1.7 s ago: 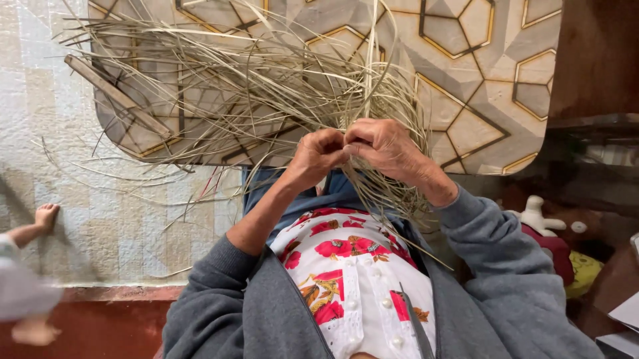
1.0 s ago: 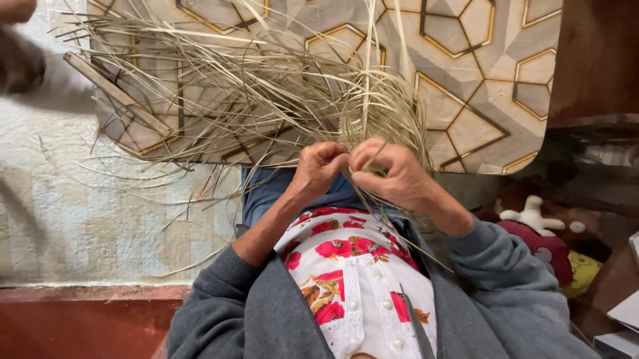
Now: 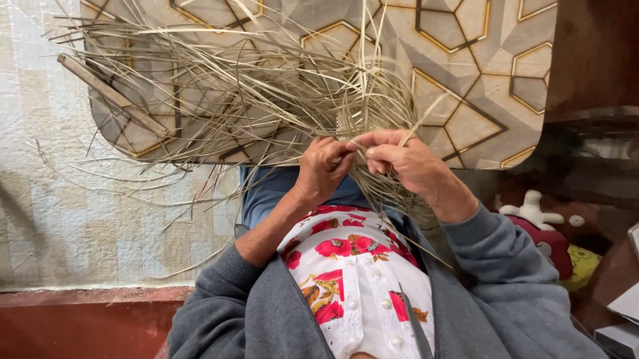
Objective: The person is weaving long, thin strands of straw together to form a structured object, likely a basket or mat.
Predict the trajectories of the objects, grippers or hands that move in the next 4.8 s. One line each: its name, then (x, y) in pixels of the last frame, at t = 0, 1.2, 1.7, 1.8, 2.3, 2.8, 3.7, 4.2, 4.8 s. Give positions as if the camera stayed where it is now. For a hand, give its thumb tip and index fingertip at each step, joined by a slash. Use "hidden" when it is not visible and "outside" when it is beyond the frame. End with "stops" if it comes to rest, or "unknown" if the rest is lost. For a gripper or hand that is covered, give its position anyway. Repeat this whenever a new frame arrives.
left hand: (356, 151)/(353, 151) (352, 148)/(354, 151) (360, 155)/(357, 154) (364, 155)/(357, 155) (363, 155)/(360, 153) (358, 148)/(355, 154) (361, 151)/(360, 154) (359, 147)/(360, 155) (368, 152)/(364, 162)
right hand: (371, 155)/(357, 142) (375, 167)/(369, 172) (375, 153)/(362, 153) (380, 148)/(361, 141) (362, 169)/(366, 162) (383, 172)/(382, 192) (378, 158)/(375, 151) (378, 169)/(376, 162) (379, 163)/(378, 153)

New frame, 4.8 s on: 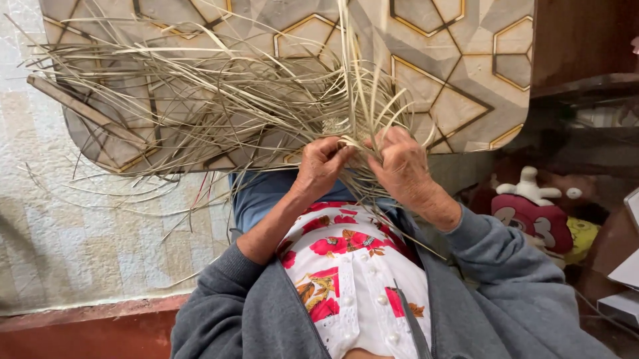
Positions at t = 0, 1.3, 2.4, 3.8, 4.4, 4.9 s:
left hand: (355, 146)/(352, 157) (342, 139)/(346, 143) (345, 154)/(346, 146) (277, 70)/(267, 66) (342, 146)/(332, 168) (340, 147)/(328, 158)
right hand: (368, 157)/(367, 147) (352, 140)/(348, 127) (395, 193)/(422, 139) (372, 201)/(373, 198) (358, 209)/(362, 197) (347, 155)/(333, 140)

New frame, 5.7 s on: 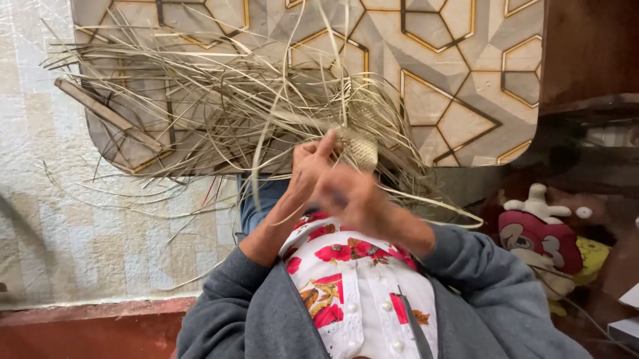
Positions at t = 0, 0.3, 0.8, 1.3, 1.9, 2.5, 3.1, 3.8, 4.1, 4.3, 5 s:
partly woven straw piece with loose strands: (357, 128) (351, 127) (349, 129) (349, 128) (348, 126) (346, 122) (350, 122) stops
left hand: (333, 135)/(338, 154) (359, 209)/(353, 214) (340, 153)/(320, 161) (329, 164)/(326, 167) (332, 163)/(333, 162) (333, 163)/(340, 158) (335, 157)/(334, 155) (338, 157)/(337, 163) (340, 156)/(339, 153) (347, 162)/(346, 157) (335, 152)/(339, 154)
right hand: (324, 197)/(317, 195) (348, 174)/(364, 156) (348, 174)/(358, 155) (344, 170)/(353, 153) (334, 158)/(330, 149) (332, 154)/(338, 149) (338, 174)/(341, 173) (358, 180)/(358, 179) (361, 182)/(356, 182) (363, 164)/(346, 148) (348, 176)/(351, 173)

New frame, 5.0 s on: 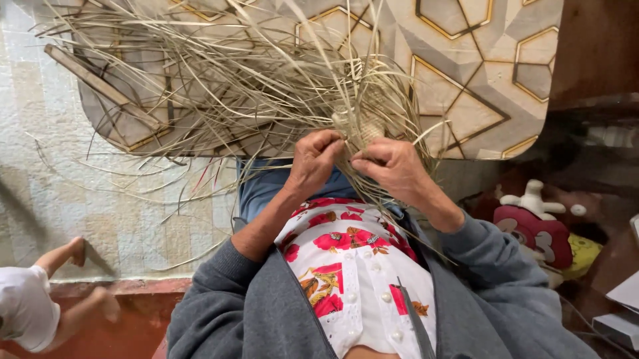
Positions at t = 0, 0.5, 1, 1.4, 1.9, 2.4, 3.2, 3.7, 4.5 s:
left hand: (340, 142)/(344, 145) (346, 146)/(344, 159) (350, 149)/(346, 155) (352, 155)/(347, 157) (351, 154)/(346, 161) (349, 148)/(344, 160) (358, 158)/(349, 159) (358, 147)/(353, 158) (354, 145)/(351, 158)
right hand: (353, 168)/(356, 165) (366, 163)/(372, 161) (371, 156)/(360, 147) (356, 142)/(352, 138) (360, 138)/(365, 148) (368, 164)/(366, 153) (374, 152)/(365, 145) (357, 145)/(359, 142) (366, 166)/(382, 159)

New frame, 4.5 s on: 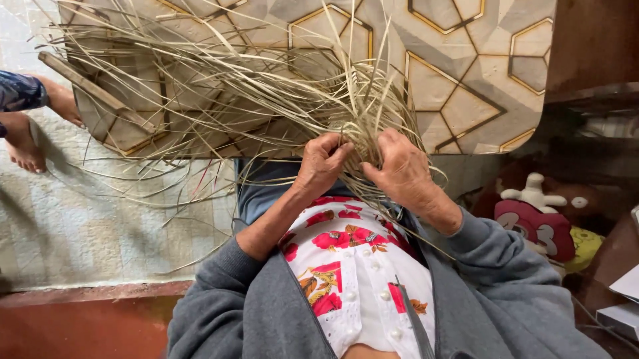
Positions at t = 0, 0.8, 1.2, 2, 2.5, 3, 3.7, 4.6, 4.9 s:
left hand: (351, 142)/(348, 156) (356, 150)/(353, 156) (356, 152)/(352, 153) (346, 140)/(348, 150) (355, 147)/(349, 159) (355, 148)/(349, 152) (319, 85)/(316, 84) (346, 147)/(331, 168) (345, 142)/(340, 142)
right hand: (363, 164)/(379, 156) (366, 156)/(370, 164) (371, 150)/(363, 144) (349, 144)/(354, 139) (357, 167)/(372, 169) (352, 183)/(365, 149) (370, 183)/(366, 176) (354, 173)/(357, 178) (349, 171)/(353, 176)

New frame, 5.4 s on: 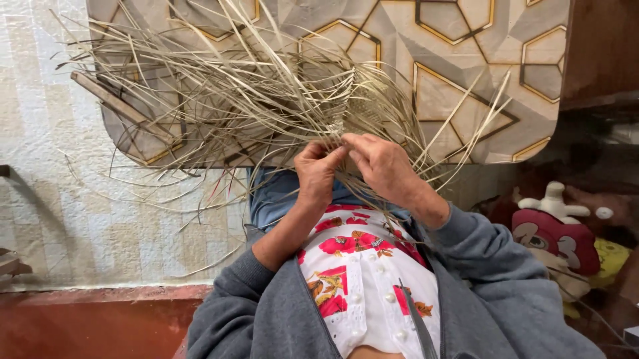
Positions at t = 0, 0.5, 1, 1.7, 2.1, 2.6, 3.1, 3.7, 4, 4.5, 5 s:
left hand: (350, 146)/(340, 145) (347, 139)/(343, 151) (320, 127)/(331, 141) (335, 151)/(332, 151) (337, 158)/(338, 158) (340, 158)/(343, 155) (344, 153)/(343, 146) (346, 159)/(347, 159) (347, 155)/(348, 153) (354, 158)/(350, 153) (351, 151)/(350, 154)
right hand: (351, 154)/(342, 140) (338, 151)/(338, 149) (351, 163)/(353, 147) (348, 165)/(366, 163) (351, 174)/(364, 158) (342, 155)/(340, 146) (341, 145)/(345, 146) (350, 170)/(352, 170) (363, 171)/(360, 174) (369, 151)/(359, 142) (359, 161)/(364, 158)

